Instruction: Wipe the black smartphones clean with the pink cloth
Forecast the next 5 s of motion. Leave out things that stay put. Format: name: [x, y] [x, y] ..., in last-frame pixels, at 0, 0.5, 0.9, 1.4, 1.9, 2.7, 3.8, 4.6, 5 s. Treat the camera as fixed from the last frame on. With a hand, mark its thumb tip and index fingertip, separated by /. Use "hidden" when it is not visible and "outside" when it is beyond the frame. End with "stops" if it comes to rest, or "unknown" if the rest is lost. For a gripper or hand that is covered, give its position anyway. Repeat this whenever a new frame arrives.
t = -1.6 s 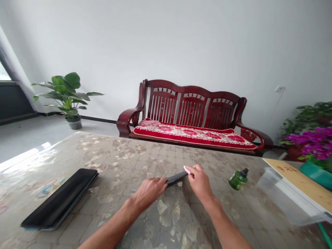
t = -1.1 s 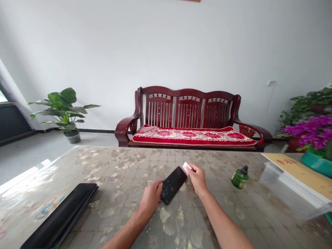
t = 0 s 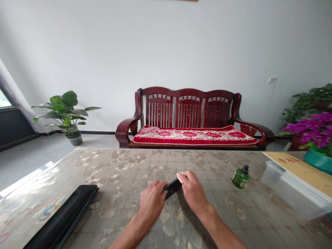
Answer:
black smartphone: [173, 187] [173, 185] [173, 185] [173, 183] [182, 175] [176, 179] [172, 180] [165, 182] [169, 179]
small pink cloth: [180, 176] [184, 175] [187, 173] [188, 173] [193, 169] [184, 174] [178, 174] stops
left hand: [164, 191]/[168, 187] [162, 190]/[165, 188] [159, 188]/[163, 186] [185, 178]/[183, 178] [178, 173]/[179, 173] [173, 178]/[174, 177] [168, 177]/[170, 176] [163, 174]/[164, 175] [164, 174]/[166, 172]
right hand: [183, 181]/[176, 179] [186, 179]/[181, 178] [189, 177]/[182, 177] [192, 177]/[185, 174] [200, 175]/[190, 167] [194, 180]/[182, 173] [188, 180]/[176, 172] [181, 179]/[172, 172] [182, 178]/[174, 168]

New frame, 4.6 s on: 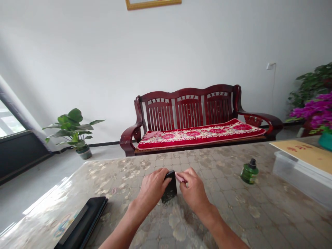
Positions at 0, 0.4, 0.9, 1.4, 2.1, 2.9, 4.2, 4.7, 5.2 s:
black smartphone: [170, 187] [174, 183] [164, 193] [164, 199] [163, 203] [171, 205] [183, 205] stops
small pink cloth: [180, 178] [181, 176] [174, 188] [177, 190] [173, 191] [182, 187] [179, 194] [182, 194] [184, 191]
left hand: [167, 178]/[168, 180] [168, 179]/[170, 176] [156, 195]/[158, 194] [152, 212]/[155, 209] [154, 214]/[159, 210] [164, 221]/[165, 198] [184, 230]/[185, 211] [186, 229]/[185, 211] [187, 228]/[185, 211]
right hand: [185, 182]/[176, 176] [187, 180]/[177, 172] [181, 191]/[170, 188] [184, 194]/[173, 193] [181, 193]/[173, 195] [189, 190]/[179, 189] [184, 196]/[178, 197] [188, 195]/[179, 194] [189, 192]/[182, 191]

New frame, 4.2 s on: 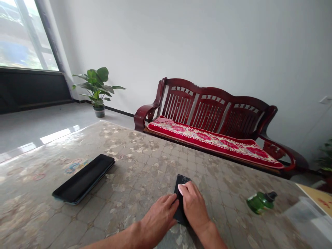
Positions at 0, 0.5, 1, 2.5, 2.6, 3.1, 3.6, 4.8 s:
small pink cloth: [181, 188] [183, 189] [185, 188] [184, 189] [184, 183] [180, 187] [181, 189] [188, 184]
right hand: [185, 192]/[178, 190] [188, 193]/[180, 188] [191, 191]/[183, 186] [189, 191]/[181, 188] [189, 188]/[181, 186] [186, 190]/[178, 188] [186, 193]/[178, 190] [193, 189]/[185, 186]

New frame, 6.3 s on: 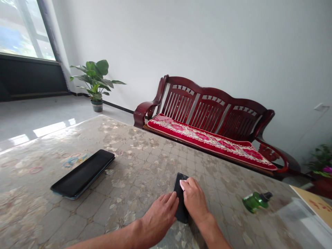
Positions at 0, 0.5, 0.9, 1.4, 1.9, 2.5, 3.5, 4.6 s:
black smartphone: [182, 197] [181, 198] [181, 198] [183, 193] [185, 187] [185, 185] [183, 189] [182, 183]
small pink cloth: [182, 184] [180, 182] [181, 186] [188, 181] [189, 179] [188, 176] [189, 185] [187, 179]
left hand: [177, 219]/[179, 202] [177, 218]/[179, 201] [178, 219]/[180, 204] [179, 213]/[181, 201] [181, 206]/[182, 194] [181, 203]/[183, 193] [172, 183]/[183, 174] [173, 192]/[174, 177]
right hand: [187, 188]/[180, 187] [185, 186]/[179, 186] [186, 190]/[178, 189] [193, 185]/[185, 183] [195, 182]/[187, 180] [192, 179]/[186, 179] [196, 190]/[187, 186] [192, 181]/[186, 183]

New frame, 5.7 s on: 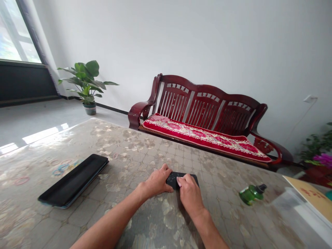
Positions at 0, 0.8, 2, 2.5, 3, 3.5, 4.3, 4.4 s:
small pink cloth: [179, 181] [187, 183] [184, 184] [185, 182] [184, 172] [183, 166] [190, 167] [190, 168]
left hand: [171, 190]/[171, 177] [171, 190]/[171, 177] [172, 190]/[170, 177] [180, 195]/[177, 187] [182, 199]/[184, 186] stops
right hand: [184, 182]/[178, 183] [191, 185]/[185, 186] [186, 187]/[180, 187] [190, 183]/[184, 186] [188, 174]/[183, 176] [187, 167]/[183, 169] [194, 169]/[189, 170] [194, 170]/[189, 171]

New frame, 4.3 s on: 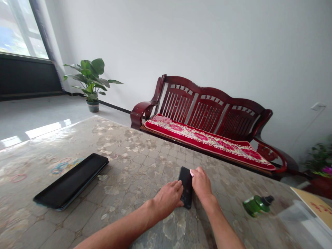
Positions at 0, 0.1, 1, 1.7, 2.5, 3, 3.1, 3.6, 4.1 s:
small pink cloth: [192, 172] [192, 173] [191, 178] [189, 174] [189, 182] [190, 186] [190, 179] stops
right hand: [196, 174]/[191, 174] [196, 175]/[191, 176] [194, 180]/[189, 178] [193, 177]/[187, 176] [194, 184]/[187, 181] [195, 188]/[187, 184] [196, 184]/[188, 180] [196, 185]/[188, 181] [193, 185]/[186, 183]

